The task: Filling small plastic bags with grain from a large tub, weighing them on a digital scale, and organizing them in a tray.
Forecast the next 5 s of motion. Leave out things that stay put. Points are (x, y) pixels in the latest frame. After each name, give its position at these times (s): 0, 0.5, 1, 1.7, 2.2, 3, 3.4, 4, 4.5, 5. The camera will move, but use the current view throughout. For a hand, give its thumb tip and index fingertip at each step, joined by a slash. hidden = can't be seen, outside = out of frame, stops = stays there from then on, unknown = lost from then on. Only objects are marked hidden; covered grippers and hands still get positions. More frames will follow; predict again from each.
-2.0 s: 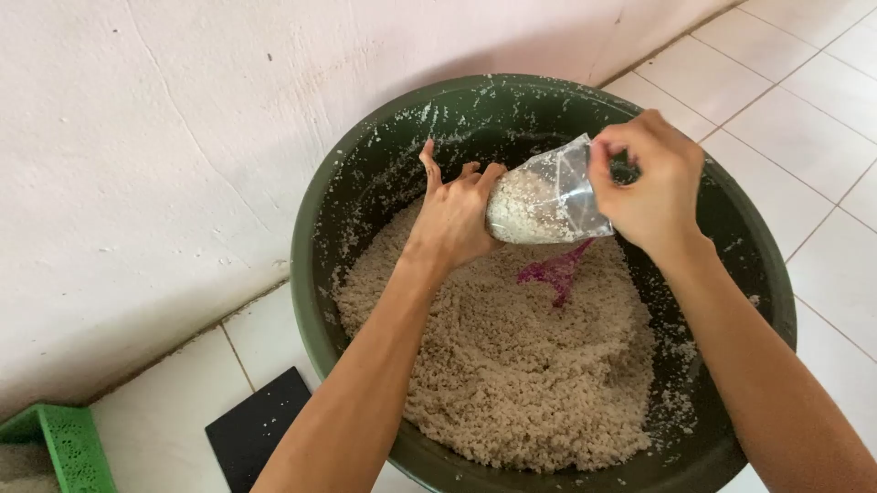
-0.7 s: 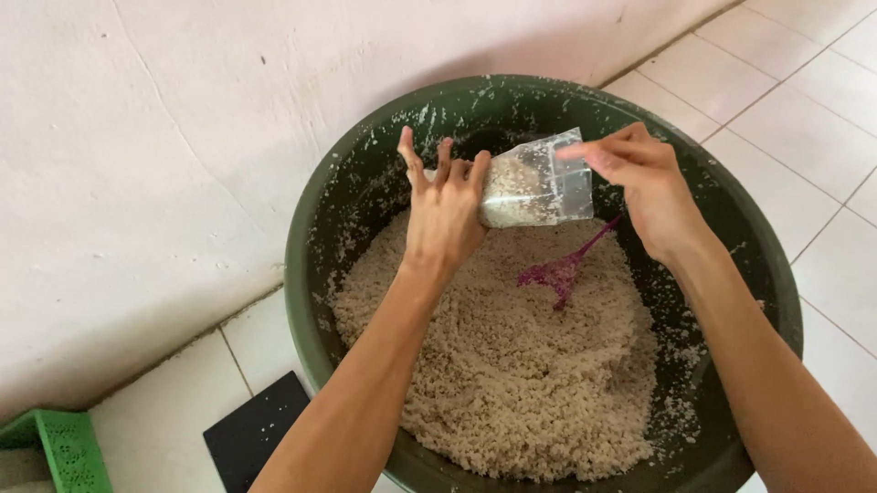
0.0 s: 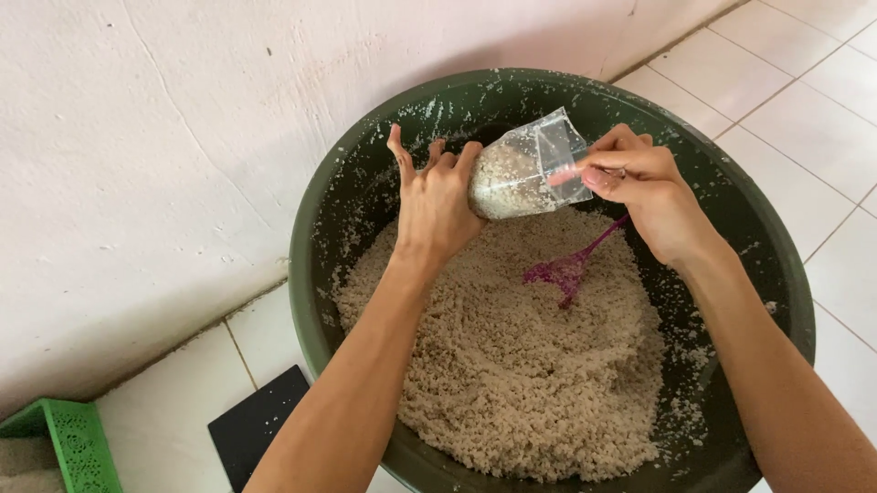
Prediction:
clear plastic bag of grain: (518, 175) (515, 172) (509, 173) (511, 173) (514, 183) (531, 202) (533, 206) (527, 204) (516, 160) (509, 147)
left hand: (469, 209)/(478, 153) (487, 222)/(478, 150) (483, 212)/(466, 145) (472, 215)/(470, 145) (475, 211)/(474, 153) (484, 234)/(497, 175) (485, 235)/(497, 180) (483, 237)/(491, 180) (536, 215)/(505, 145) (556, 214)/(492, 91)
right hand: (584, 168)/(559, 165) (573, 185)/(559, 183) (581, 188)/(567, 193) (617, 213)/(591, 204) (622, 188)/(596, 156) (602, 169)/(603, 177) (598, 163)/(603, 172) (601, 174)/(597, 180) (525, 292)/(501, 186) (498, 249)/(493, 154)

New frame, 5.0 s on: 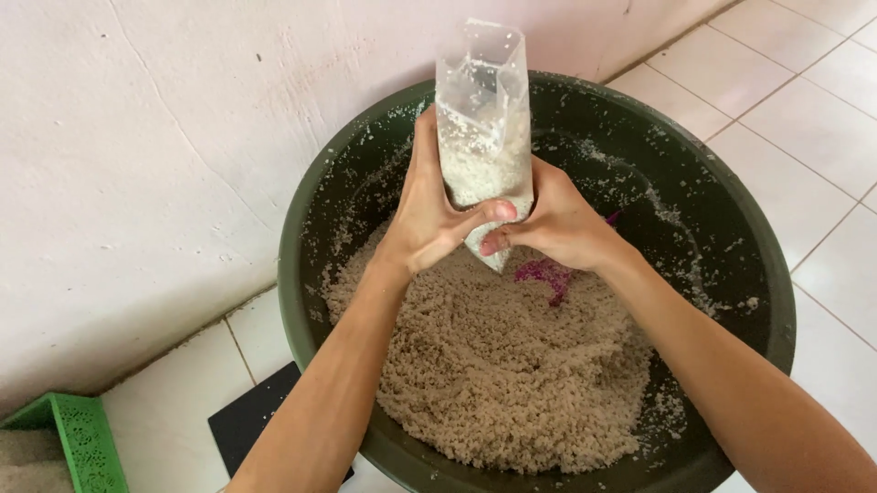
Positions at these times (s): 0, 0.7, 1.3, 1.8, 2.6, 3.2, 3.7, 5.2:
clear plastic bag of grain: (485, 151) (519, 154) (581, 128) (554, 128) (542, 165) (189, 474) (232, 468) (238, 472)
left hand: (527, 215)/(467, 97) (476, 166)/(472, 117) (514, 237)/(500, 145) (510, 202)/(491, 147) (313, 346)/(299, 303) outside (280, 486)/(235, 464) (274, 483)/(226, 478)
right hand: (479, 250)/(473, 157) (487, 220)/(505, 139) (529, 175)/(574, 125) (500, 210)/(546, 115) (499, 248)/(522, 145) outside outside/(242, 449) (339, 446)/(326, 429)

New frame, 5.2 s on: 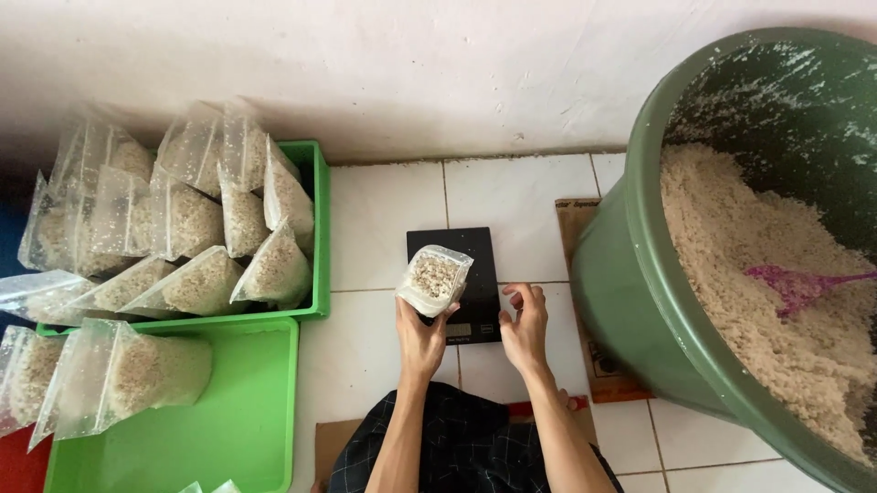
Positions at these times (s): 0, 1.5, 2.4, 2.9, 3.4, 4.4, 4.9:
clear plastic bag of grain: (433, 279) (470, 286) (470, 281) (471, 268) stops
left hand: (460, 305)/(418, 278) (486, 315)/(449, 280) (476, 316)/(449, 277) (469, 304)/(442, 269) (476, 309)/(445, 261) (470, 303)/(442, 264) (470, 302)/(443, 266)
right hand: (500, 314)/(503, 294) (474, 314)/(491, 291) (476, 316)/(485, 279) (464, 304)/(482, 288) (475, 300)/(485, 283) (470, 301)/(480, 276) (473, 302)/(477, 276)

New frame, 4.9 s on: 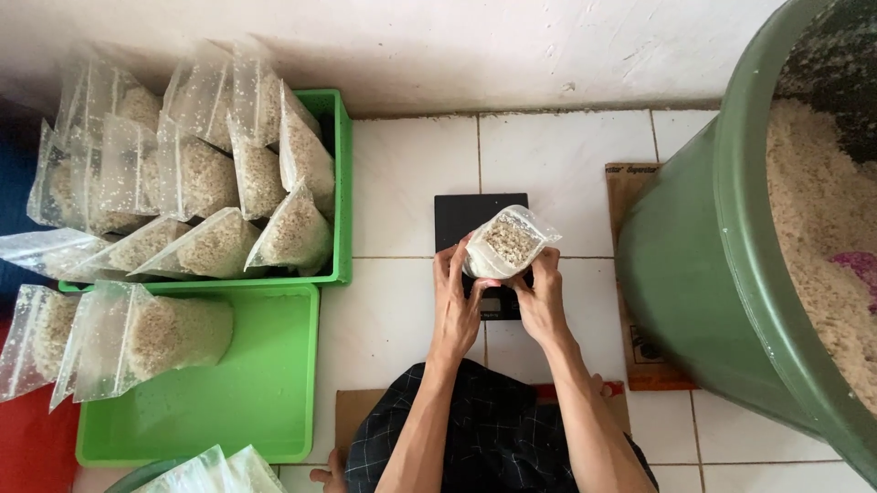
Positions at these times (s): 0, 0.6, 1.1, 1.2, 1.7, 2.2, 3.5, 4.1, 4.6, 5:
clear plastic bag of grain: (507, 244) (500, 234) (525, 246) (525, 246) (513, 290) (511, 275) (525, 273) (544, 266) stops
left hand: (502, 278)/(475, 237) (492, 274)/(466, 235) (516, 286)/(493, 246) (509, 286)/(493, 243) (459, 259)/(478, 283) (453, 262)/(465, 259) (465, 256)/(477, 271) (483, 267)/(485, 255) (486, 268)/(484, 268) (459, 257)/(469, 246)
right hand: (503, 276)/(510, 249) (492, 280)/(521, 239) (465, 283)/(516, 239) (463, 281)/(518, 237) (479, 309)/(494, 271) (480, 314)/(492, 269) (477, 307)/(497, 272) (495, 291)/(514, 261) (496, 297)/(515, 268) (489, 266)/(525, 269)

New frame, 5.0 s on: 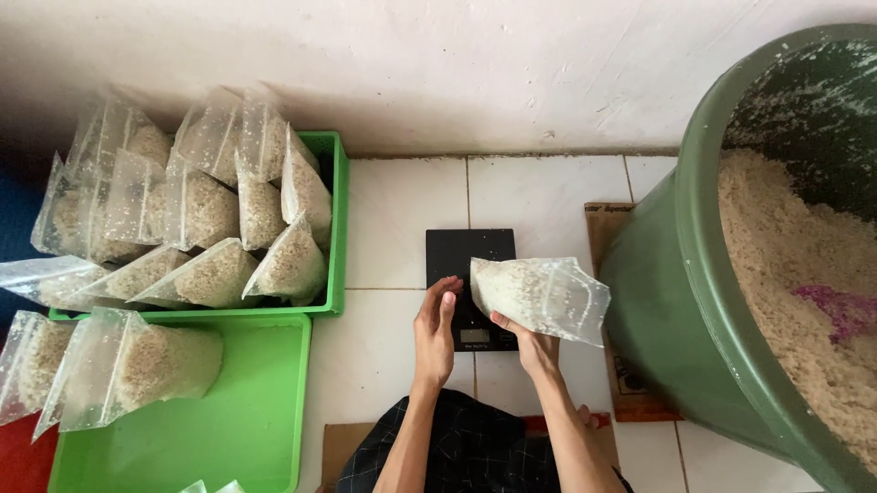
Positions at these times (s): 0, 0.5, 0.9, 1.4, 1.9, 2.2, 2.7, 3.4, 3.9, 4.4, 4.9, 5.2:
clear plastic bag of grain: (534, 296) (497, 281) (495, 278) (496, 278) (496, 278) (496, 278) (504, 281) (499, 277) (487, 276) (482, 281) stops
purple plastic scoop: (843, 308) (843, 308) (843, 308) (843, 308) (843, 308) (843, 308) (843, 308) (843, 308) (843, 308) (816, 315) (821, 321) (870, 284)
left hand: (448, 290)/(457, 279) (457, 295)/(460, 280) (452, 293)/(453, 279) (451, 292)/(452, 279) (471, 307)/(451, 274) (512, 326)/(458, 265) (523, 318)/(480, 265) (508, 322)/(468, 262) (531, 333)/(465, 260) (517, 331)/(456, 269) stops
right hand: (477, 299)/(512, 302) (466, 322)/(512, 286) (517, 333)/(522, 277) (509, 326)/(521, 284) (514, 326)/(516, 286) (539, 317)/(544, 306) (529, 299)/(527, 303) (530, 297)/(532, 305) (857, 325)/(839, 309) outside/(869, 307) outside outside

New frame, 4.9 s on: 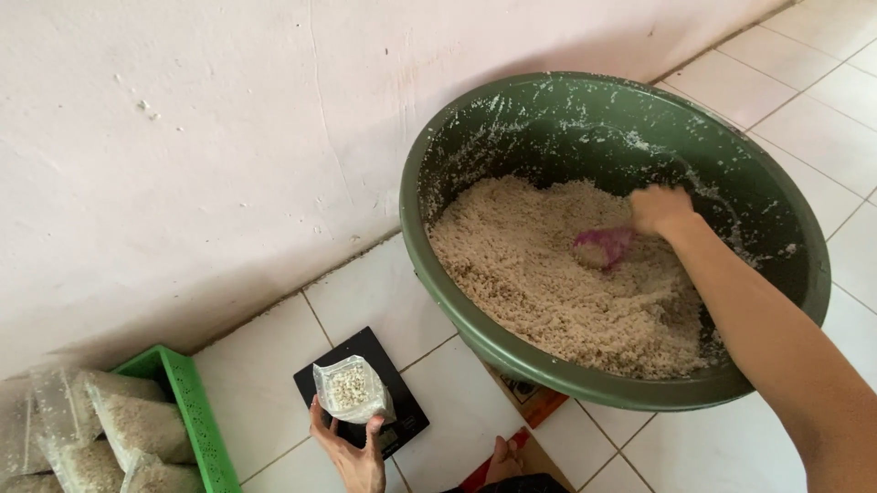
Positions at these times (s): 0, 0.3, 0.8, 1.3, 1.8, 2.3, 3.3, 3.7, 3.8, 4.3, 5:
clear plastic bag of grain: (352, 390) (352, 391) (352, 389) (349, 388) (349, 386) (351, 384) (352, 384) (356, 379) (356, 382) (358, 380) (359, 368)
purple plastic scoop: (608, 244) (607, 207) (616, 243) (599, 230) (584, 233) (553, 171) (552, 228) (538, 237) (534, 239) (553, 217) (396, 302)
left hand: (382, 417)/(316, 401) (387, 417)/(317, 401) (387, 415)/(319, 401) (388, 413)/(319, 400) (387, 412)/(322, 397) (388, 410)/(324, 396) (390, 410)/(323, 396) (395, 406)/(326, 393) (394, 406)/(325, 394) (398, 404)/(326, 393) (386, 403)/(320, 383)
right hand: (642, 219)/(647, 222) (636, 198)/(639, 183) (649, 208)/(652, 205) (656, 214)/(662, 213) (641, 219)/(649, 212) (593, 171)/(596, 154) (605, 206)/(613, 217) (582, 216)/(587, 219) (581, 221)/(570, 219) (598, 198)/(613, 207) (456, 282)/(467, 293)

